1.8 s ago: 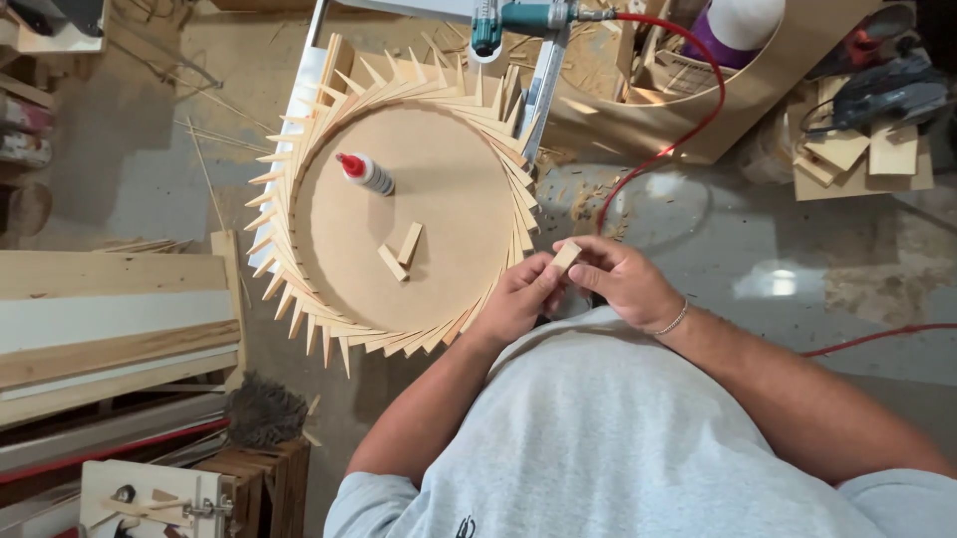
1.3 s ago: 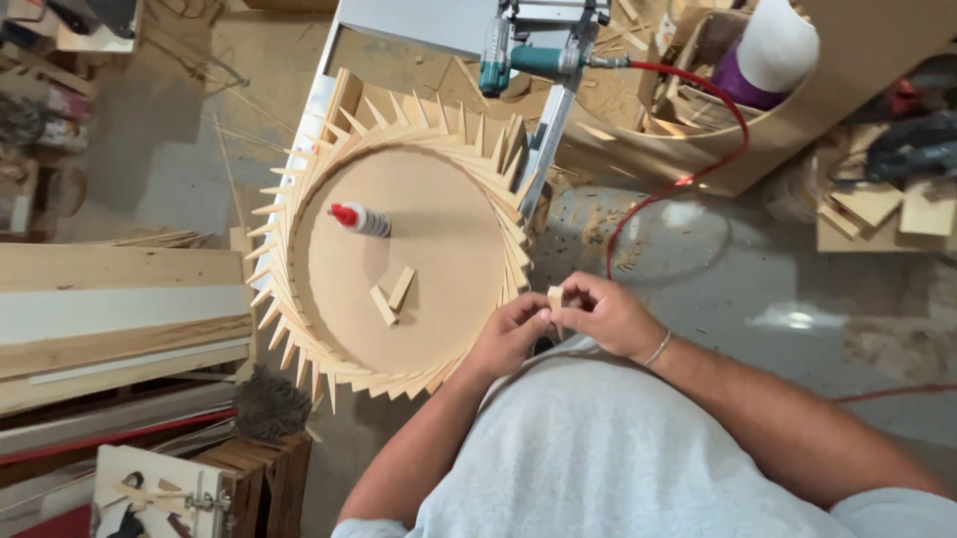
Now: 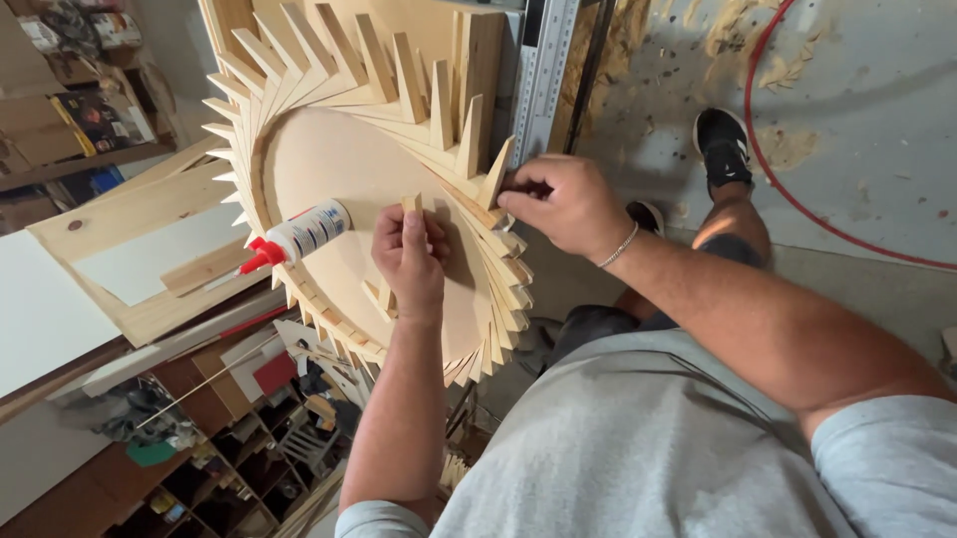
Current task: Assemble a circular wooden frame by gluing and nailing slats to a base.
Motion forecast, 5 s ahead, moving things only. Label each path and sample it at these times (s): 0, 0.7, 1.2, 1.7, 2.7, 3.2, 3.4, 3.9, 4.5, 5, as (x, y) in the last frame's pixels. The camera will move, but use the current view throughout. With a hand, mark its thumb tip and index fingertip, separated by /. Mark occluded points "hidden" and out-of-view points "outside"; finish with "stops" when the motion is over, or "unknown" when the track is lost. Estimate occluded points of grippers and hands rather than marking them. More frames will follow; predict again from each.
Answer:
pale tapered wooden slat: (411, 212) (411, 211) (413, 210) (470, 291) (532, 297) (563, 219) (549, 204) (541, 195) stops
left hand: (404, 211)/(418, 217) (406, 209)/(418, 217) (406, 210)/(418, 215) (461, 268)/(490, 268) (512, 324)/(499, 301) (473, 274)/(480, 263) (465, 253)/(467, 241) (481, 228)/(488, 228) (500, 240)/(478, 245) (494, 242)/(471, 248)
right hand: (501, 199)/(513, 190) (494, 198)/(509, 192) (514, 192)/(516, 188) (471, 316)/(463, 280) (554, 266)/(561, 266) (562, 214)/(563, 202) (549, 201)/(550, 187) (535, 198)/(537, 183) (549, 192)/(556, 197) (551, 194)/(585, 166)

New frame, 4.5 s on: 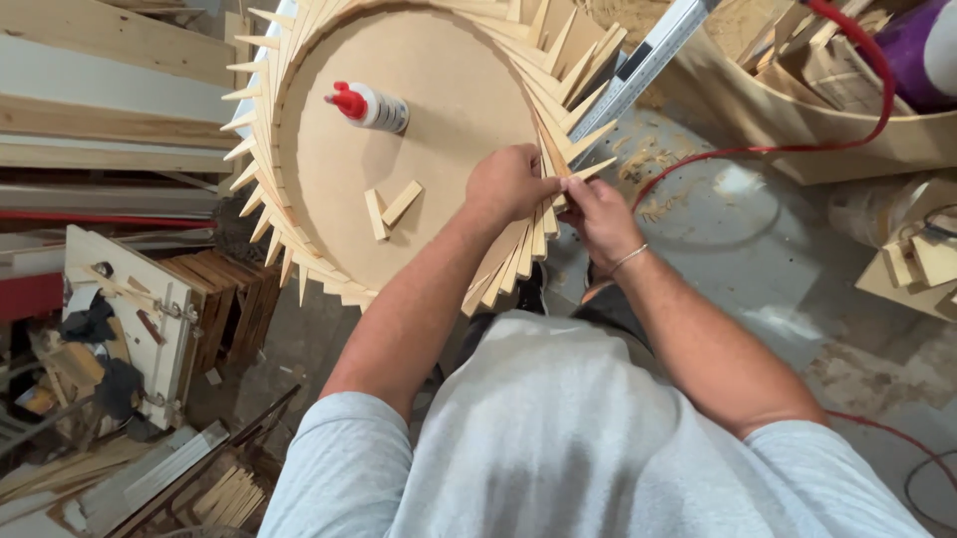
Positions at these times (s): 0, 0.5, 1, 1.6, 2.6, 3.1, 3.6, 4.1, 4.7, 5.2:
teal and silver pneumatic nail gun: outside outside outside (833, 213) (656, 324) (644, 310) (693, 314) (782, 71) outside outside
left hand: (564, 189)/(535, 189) (560, 188)/(533, 187) (563, 193)/(527, 190) (562, 190)/(529, 189) (573, 192)/(529, 185) (572, 194)/(532, 188) (566, 183)/(537, 191) (562, 186)/(537, 190) (564, 183)/(534, 187) (597, 186)/(548, 175)
right hand: (575, 186)/(571, 194) (587, 183)/(605, 180) outside (733, 200)/(775, 142) (590, 278)/(607, 243) (592, 272)/(611, 267) (623, 280)/(642, 283) (720, 97)/(766, 38) outside outside/(820, 53)

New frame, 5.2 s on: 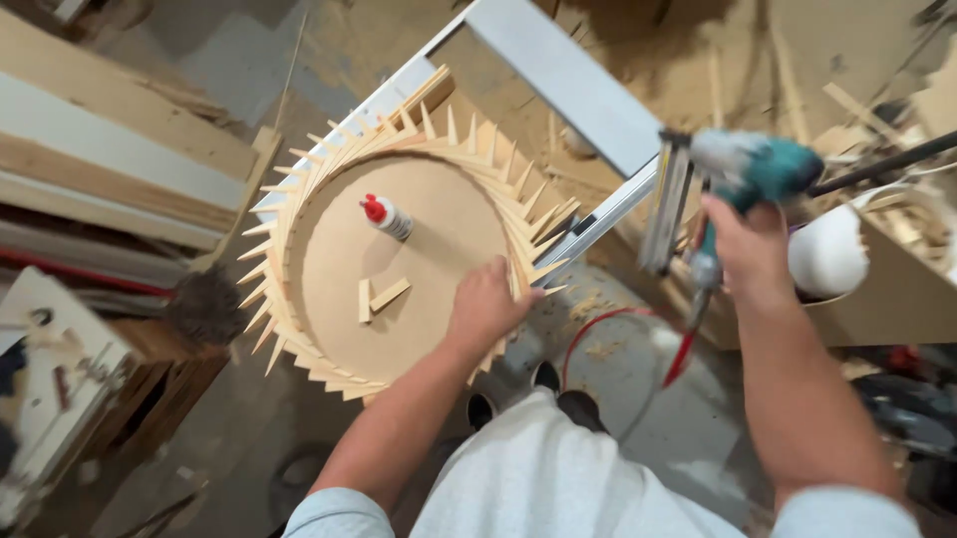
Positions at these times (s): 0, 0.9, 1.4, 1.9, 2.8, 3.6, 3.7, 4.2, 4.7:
teal and silver pneumatic nail gun: (733, 182) outside outside (671, 331) (591, 118) (614, 210) stops
tan tapered wooden slat: (389, 294) (389, 294) (389, 294) (389, 294) (389, 294) (509, 372) (515, 384) (531, 412) (540, 366)
left hand: (547, 299)/(510, 286) (566, 510)/(582, 429) (564, 494)/(555, 415) (560, 395)/(553, 346) (427, 348)/(405, 326) (508, 387)/(501, 366) (516, 406)/(511, 380) (507, 421)/(517, 405) (518, 395)/(519, 373)
right hand: (696, 197)/(695, 235) (806, 507)/(763, 511) (728, 490)/(692, 495) (679, 345)/(663, 330) (587, 158)/(595, 110) (524, 365)/(514, 360) (530, 375)/(522, 377) (532, 423)/(538, 399) (554, 365)/(548, 363)

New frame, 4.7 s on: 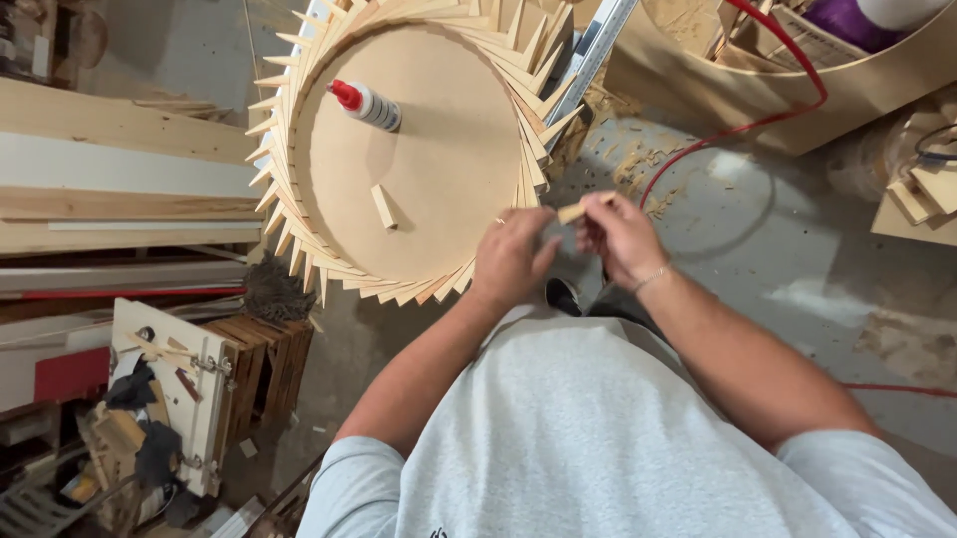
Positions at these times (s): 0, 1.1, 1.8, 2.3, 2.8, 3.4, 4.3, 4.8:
teal and silver pneumatic nail gun: outside outside outside outside outside outside (631, 142) (619, 160)
tan tapered wooden slat: (577, 211) (566, 163) (565, 162) (562, 115) (557, 99) (557, 95) stops
left hand: (557, 239)/(552, 216) (540, 159)/(515, 165) (539, 162)/(514, 166) (536, 121)/(512, 129) (534, 107)/(508, 117) (546, 103)/(505, 112) (537, 103)/(510, 115) (538, 101)/(511, 113)
right hand: (589, 200)/(584, 202) (549, 172)/(546, 181) (542, 167)/(537, 175) (545, 128)/(548, 144) outside outside (598, 176)/(613, 159) (593, 187)/(600, 175)

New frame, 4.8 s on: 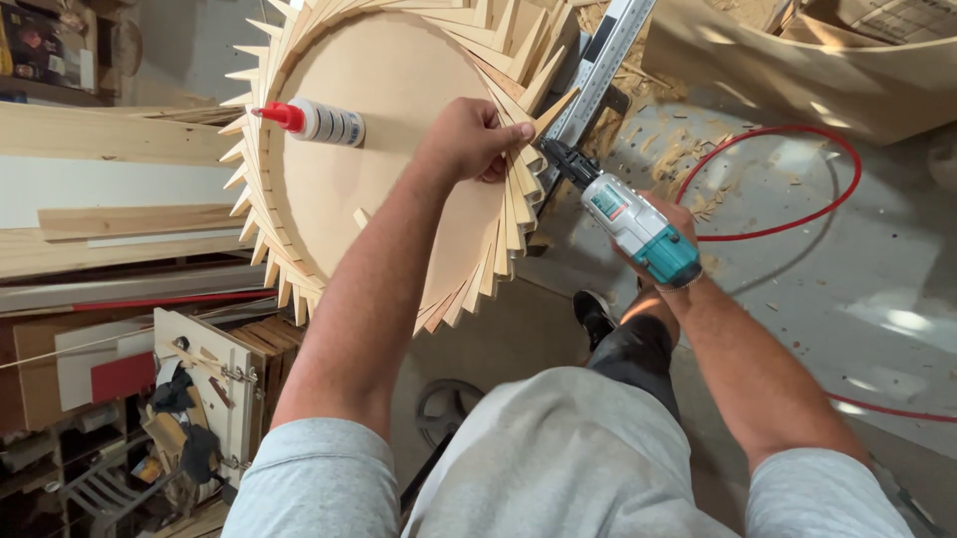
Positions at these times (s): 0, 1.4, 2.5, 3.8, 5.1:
teal and silver pneumatic nail gun: (628, 218) (617, 218) outside outside outside
pale tapered wooden slat: (360, 218) (360, 218) (360, 218) (462, 209) (567, 146)
left hand: (530, 131)/(497, 148) (531, 131)/(493, 144) (534, 120)/(502, 148) (468, 236)/(449, 229) (513, 158)/(519, 161)
right hand: (607, 226)/(617, 210) (613, 220)/(620, 218) outside (622, 27)/(631, 44) (571, 136)/(578, 143)

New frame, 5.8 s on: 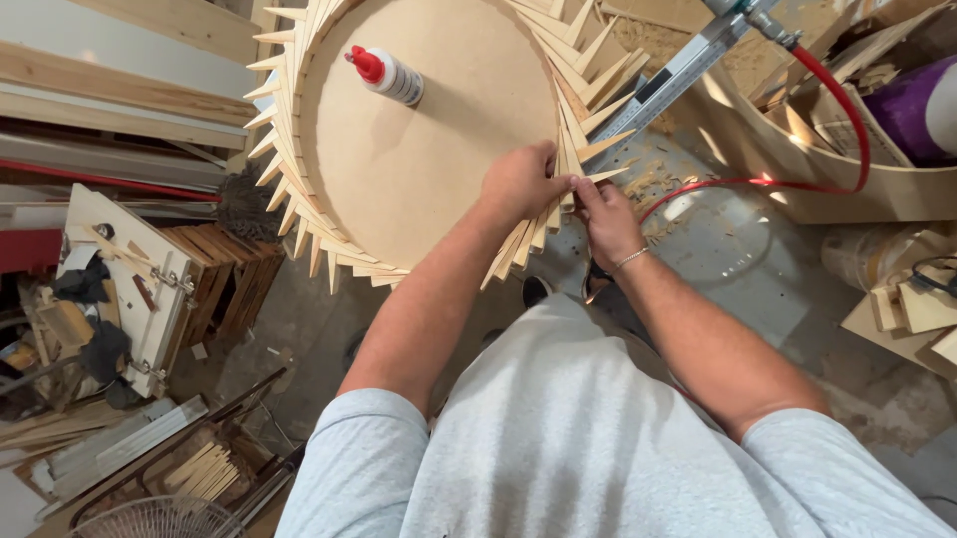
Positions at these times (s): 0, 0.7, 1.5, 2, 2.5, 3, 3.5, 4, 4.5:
teal and silver pneumatic nail gun: (736, 7) (736, 7) outside (723, 256) (612, 276) (605, 272) (630, 268) (781, 68) outside
pale tapered wooden slat: (601, 176) (601, 178) (604, 177) (608, 177) (605, 178) (610, 183) (605, 180) (615, 178) (622, 168)
left hand: (575, 183)/(547, 178) (573, 180)/(546, 179) (587, 186)/(540, 192) (582, 177)/(546, 187) (579, 182)/(547, 192) (585, 187)/(547, 193) (577, 184)/(550, 194) (605, 192)/(561, 189) (607, 185)/(561, 190)
right hand: (581, 180)/(575, 187) (685, 86)/(693, 91) outside (687, 249)/(714, 225) (589, 272)/(607, 249) (587, 270)/(603, 246) (606, 280)/(623, 265) (746, 117)/(812, 58) outside

